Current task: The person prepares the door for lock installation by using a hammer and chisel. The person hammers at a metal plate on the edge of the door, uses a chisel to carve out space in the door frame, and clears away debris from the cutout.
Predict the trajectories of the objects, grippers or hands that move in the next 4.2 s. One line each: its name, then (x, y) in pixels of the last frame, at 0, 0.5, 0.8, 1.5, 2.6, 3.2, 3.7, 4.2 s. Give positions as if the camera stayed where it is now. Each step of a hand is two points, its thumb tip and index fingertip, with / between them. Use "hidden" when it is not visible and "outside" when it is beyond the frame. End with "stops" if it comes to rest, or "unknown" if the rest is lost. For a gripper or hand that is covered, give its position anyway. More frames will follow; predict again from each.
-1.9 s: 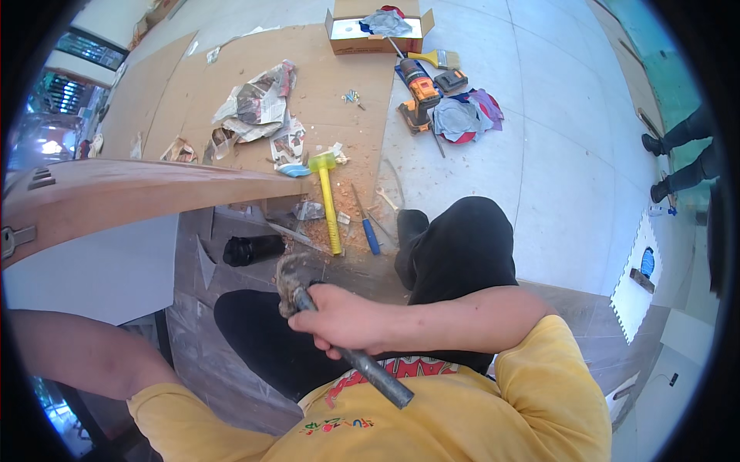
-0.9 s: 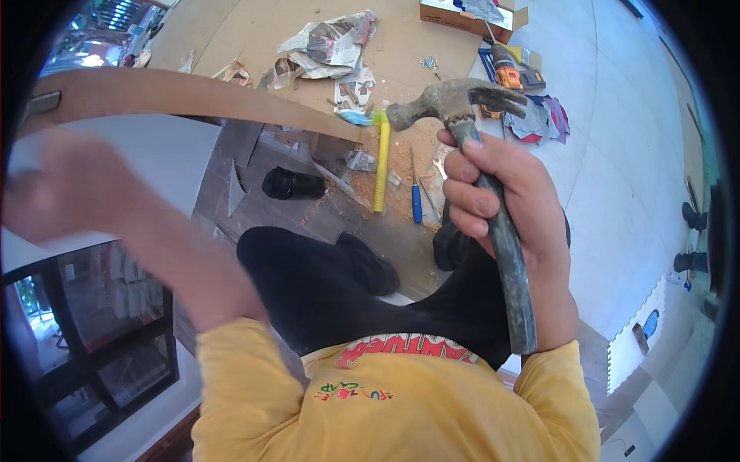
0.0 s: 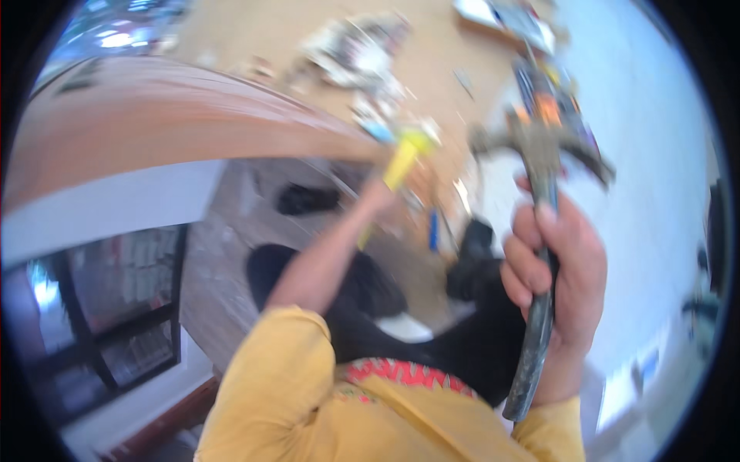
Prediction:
metal claw hammer: (543, 202) (531, 203) (450, 256) (253, 425) (610, 119) hidden (65, 371) hidden
yellow mallet: (397, 171) (56, 281) (38, 305) (61, 336) hidden hidden hidden (135, 251)
left hand: (396, 193)/(389, 193) (177, 276)/(178, 254) (149, 270)/(156, 250) (170, 291)/(174, 266) (144, 258)/(153, 242) (118, 227)/(136, 216) (136, 200)/(148, 187) (242, 231)/(239, 214)
right hand: (549, 203)/(523, 182) (514, 223)/(501, 200) (427, 275)/(422, 249) (219, 431)/(224, 311) (566, 97)/(476, 168) unknown

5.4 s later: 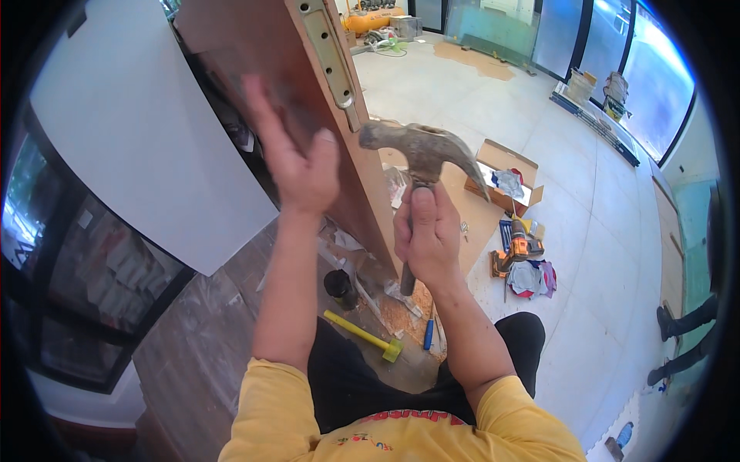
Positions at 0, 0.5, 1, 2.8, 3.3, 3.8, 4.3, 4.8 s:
metal claw hammer: (423, 182) (417, 172) (437, 177) (430, 151) (453, 233) (440, 249) (558, 232) (532, 157)
left hand: (352, 122)/(264, 71) (333, 43)/outside (329, 48)/outside (306, 6)/outside unknown
right hand: (420, 191)/(405, 197) (413, 178)/(400, 190) (427, 178)/(416, 185) (410, 160)/(410, 156) (445, 223)/(440, 232) (426, 258)/(422, 253) (558, 199)/(537, 226) (560, 113)/(516, 150)

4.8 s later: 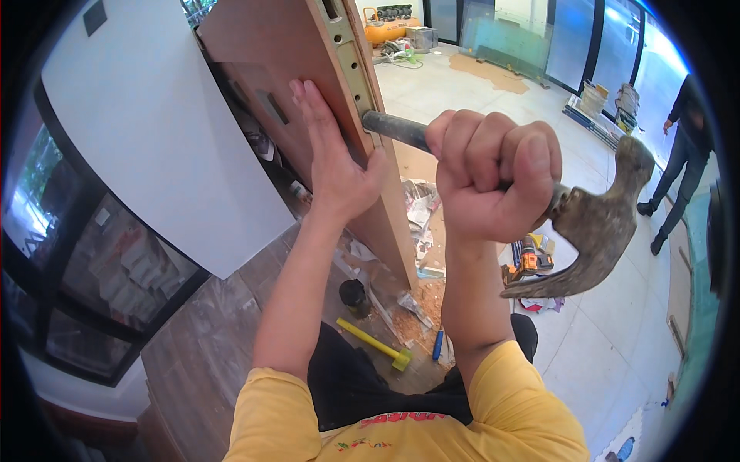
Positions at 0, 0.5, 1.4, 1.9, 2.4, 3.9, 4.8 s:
metal claw hammer: (532, 191) (532, 198) (516, 268) (436, 222) (471, 244) (531, 256) (467, 266)
blue-handled chisel: (441, 331) (441, 331) (441, 331) (441, 331) (441, 331) (419, 305) hidden
left hand: (374, 149)/(306, 86) (368, 150)/(301, 88) (379, 120)/(298, 62) (336, 46)/outside (417, 206)/(424, 176) (414, 285)/(415, 292) (414, 300)/(415, 298)
right hand: (557, 153)/(519, 182) (549, 169)/(524, 190) (494, 237)/(490, 261) (418, 227)/(417, 219) (454, 226)/(449, 207) (519, 246)/(522, 250) (467, 271)/(473, 249)

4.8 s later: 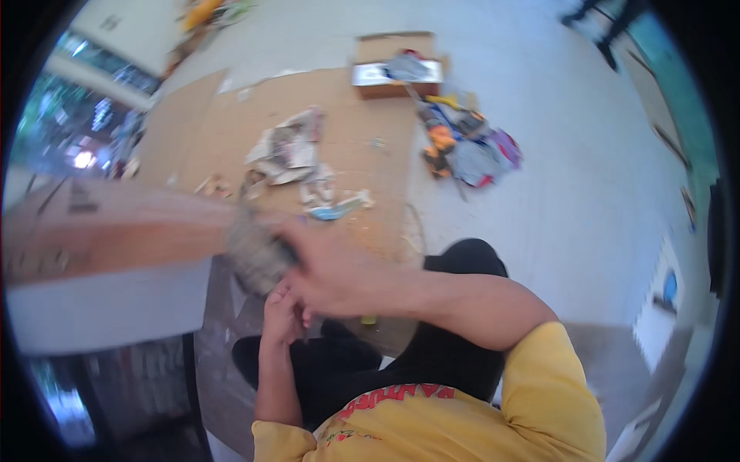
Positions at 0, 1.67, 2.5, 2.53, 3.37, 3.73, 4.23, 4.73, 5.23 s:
metal claw hammer: (277, 256) (129, 269) (203, 226) (201, 235) (151, 293) (159, 265) (134, 284) (149, 269) (160, 306)
left hand: (300, 283)/(307, 274) (83, 349)/(78, 309) unknown
right hand: (279, 264)/(278, 225) (116, 284)/(110, 246) (163, 262)/(182, 231) (165, 270)/(181, 243) (133, 312)/(138, 285) (140, 284)/(144, 254) (117, 302)/(131, 285) (125, 287)/(146, 270) (128, 315)/(150, 305)

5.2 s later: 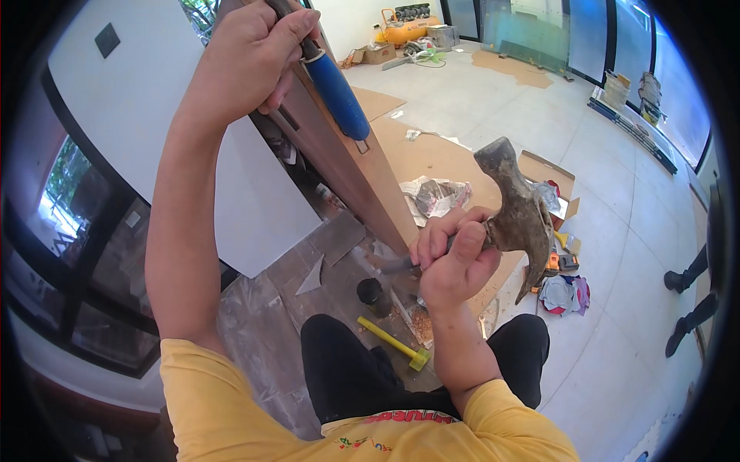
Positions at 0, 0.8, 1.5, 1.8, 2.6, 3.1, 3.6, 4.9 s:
metal claw hammer: (491, 233) (401, 206) (450, 230) (441, 226) (399, 131) (498, 200) (372, 80) (417, 351)
blue-handled chisel: (312, 53) (299, 49) outside outside outside outside outside (200, 41)
left hand: (314, 13)/(311, 40) (307, 10)/(301, 36) outside outside outside outside outside (143, 25)/(177, 19)
right hand: (465, 221)/(443, 228) (383, 205)/(387, 211) (435, 228)/(433, 239) (420, 226)/(422, 232) (402, 140)/(403, 154) (483, 186)/(466, 211) (374, 78)/(379, 84) (403, 360)/(412, 347)

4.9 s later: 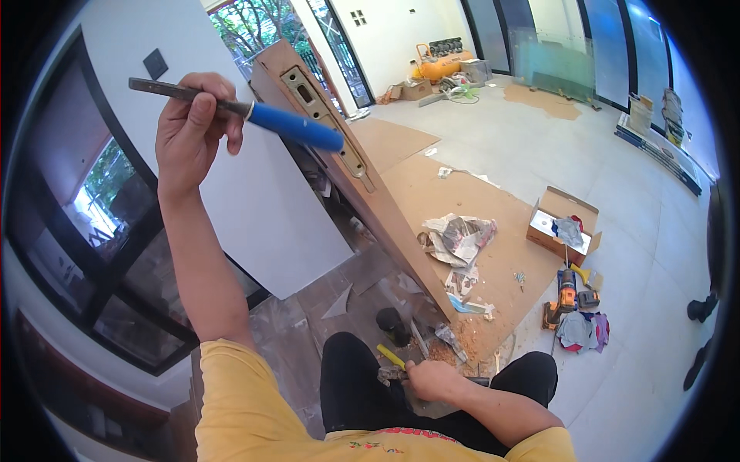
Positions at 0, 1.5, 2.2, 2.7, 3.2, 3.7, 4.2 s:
metal claw hammer: (422, 377) (354, 116) (349, 102) (514, 175) (554, 280) (477, 124) (485, 111)
blue-handled chisel: (240, 110) (264, 154) (310, 96) (412, 167) (360, 153) (367, 149) (368, 150)
left hand: (198, 94)/(222, 90) (258, 172)/(250, 164) (352, 211)/(350, 183) (424, 217)/(435, 226) (382, 183)/(397, 191) (383, 173)/(398, 186) (382, 172)/(398, 183)
right hand: (408, 383)/(418, 373) (340, 147)/(349, 126) (320, 131)/(348, 106) (471, 173)/(483, 164) (530, 286)/(526, 270) (457, 167)/(451, 155) (425, 152)/(422, 143)

